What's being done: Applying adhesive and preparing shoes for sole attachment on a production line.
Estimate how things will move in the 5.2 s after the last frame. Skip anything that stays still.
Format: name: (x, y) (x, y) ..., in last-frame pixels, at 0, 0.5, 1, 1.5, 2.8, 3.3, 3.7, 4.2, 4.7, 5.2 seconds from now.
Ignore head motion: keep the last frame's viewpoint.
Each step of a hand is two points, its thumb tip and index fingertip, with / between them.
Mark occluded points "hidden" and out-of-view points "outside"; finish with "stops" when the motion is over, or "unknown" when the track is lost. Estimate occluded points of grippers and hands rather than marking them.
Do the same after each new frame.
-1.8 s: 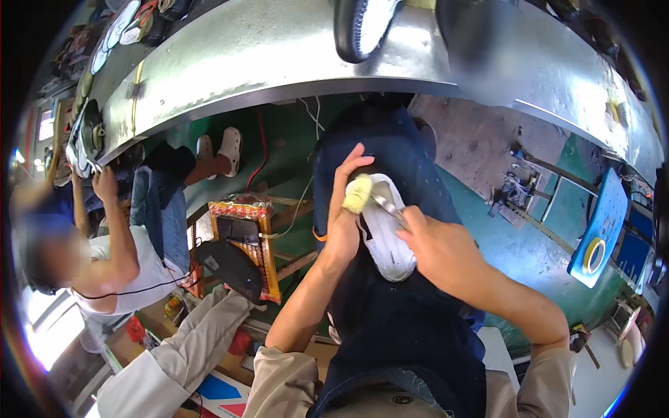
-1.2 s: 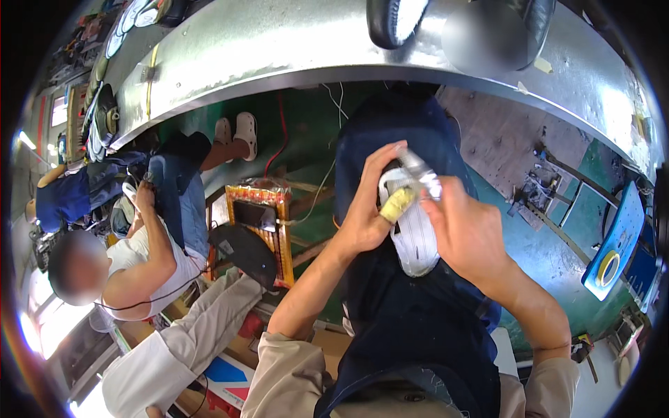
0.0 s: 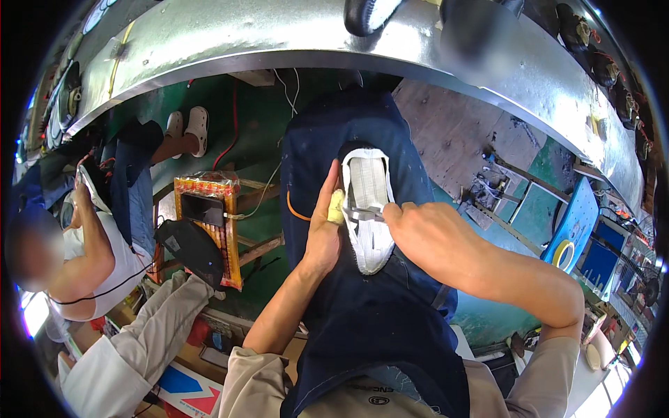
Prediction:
black shoe with orange laces and white underside: (367, 207) (362, 208) (363, 205) (377, 208) (367, 207) (363, 213) (383, 240) (367, 223) (381, 210) (379, 204)
metal lasting pliers: (376, 215) (372, 218) (369, 208) (397, 257) (396, 227) (389, 231) (462, 241) (429, 241) (448, 214) (395, 225)
left hand: (342, 198)/(336, 163) (340, 203)/(332, 166) (363, 215)/(327, 164) (371, 234)/(337, 167) (363, 194)/(358, 148) (360, 197)/(360, 159) (382, 271)/(374, 230) (339, 202)/(351, 193) (337, 186)/(337, 160) (350, 194)/(355, 165)
right hand: (409, 237)/(405, 226) (383, 235)/(394, 229) (374, 225)/(392, 216) (396, 268)/(413, 261) (390, 223)/(384, 222) (385, 249)/(394, 239) (381, 279)/(417, 232) (404, 252)/(408, 241) (418, 234)/(424, 211) (399, 242)/(403, 226)

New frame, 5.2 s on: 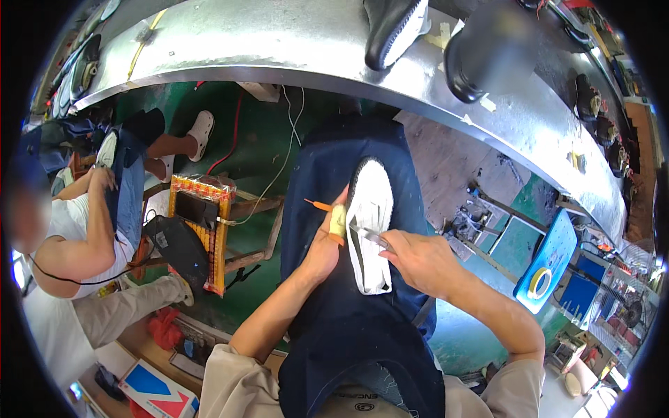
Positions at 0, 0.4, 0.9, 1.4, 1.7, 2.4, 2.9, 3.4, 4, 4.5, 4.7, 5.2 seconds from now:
black shoe with orange laces and white underside: (369, 224) (375, 224) (350, 223) (369, 228) (360, 226) (340, 232) (364, 224) (361, 228) (344, 219) (362, 230) (355, 227) (339, 220)
metal lasting pliers: (383, 242) (388, 239) (362, 256) (365, 273) (368, 286) (362, 287) (378, 274) (385, 255) (360, 248) (380, 224) (382, 212) (535, 111)
left hand: (343, 210)/(350, 185) (351, 246)/(351, 197) (333, 240)/(324, 210) (355, 240)/(344, 197) (348, 242)/(335, 199) (338, 260)/(312, 212) (369, 274)/(334, 208) (338, 223)/(333, 195) (326, 213)/(327, 194) (370, 250)/(355, 198) (355, 221)/(347, 191) (298, 192)/(354, 203)
right hand: (385, 258)/(391, 244) (414, 255)/(412, 246) (359, 266)/(371, 259) (375, 289)/(380, 276) (370, 297)/(389, 287) (360, 295)/(378, 291) (374, 281)/(387, 270) (378, 252)/(382, 260) (354, 259)/(356, 265) (372, 239)/(392, 233) (385, 225)/(394, 216) (492, 142)/(494, 126)

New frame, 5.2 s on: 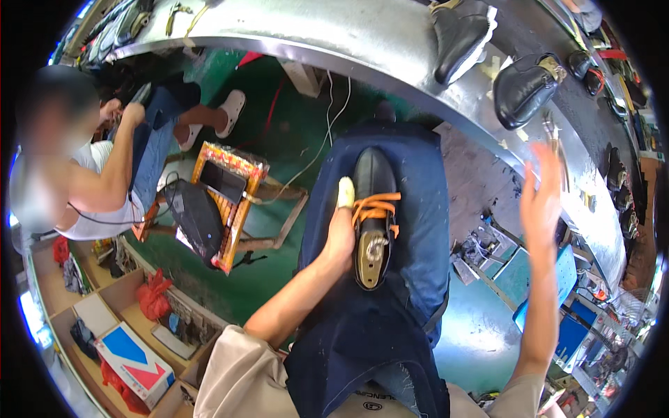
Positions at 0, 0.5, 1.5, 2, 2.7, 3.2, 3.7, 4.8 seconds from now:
black shoe with orange laces and white underside: (373, 216) (384, 212) (387, 214) (387, 218) (383, 220) (389, 213) (390, 221) (382, 217)
left hand: (340, 182)/(390, 203) (366, 201)/(373, 177) (363, 211)/(364, 184) (398, 247)/(366, 202) (342, 239)/(348, 215) (399, 181)/(409, 195) (393, 176)/(408, 170) (362, 230)/(382, 213)
right hand: (520, 171)/(523, 158) (399, 207)/(376, 197) (398, 262)/(404, 256) (368, 318)/(373, 315) (407, 259)/(412, 254) (373, 250)/(387, 236) (344, 278)/(357, 287) (409, 198)/(408, 200)

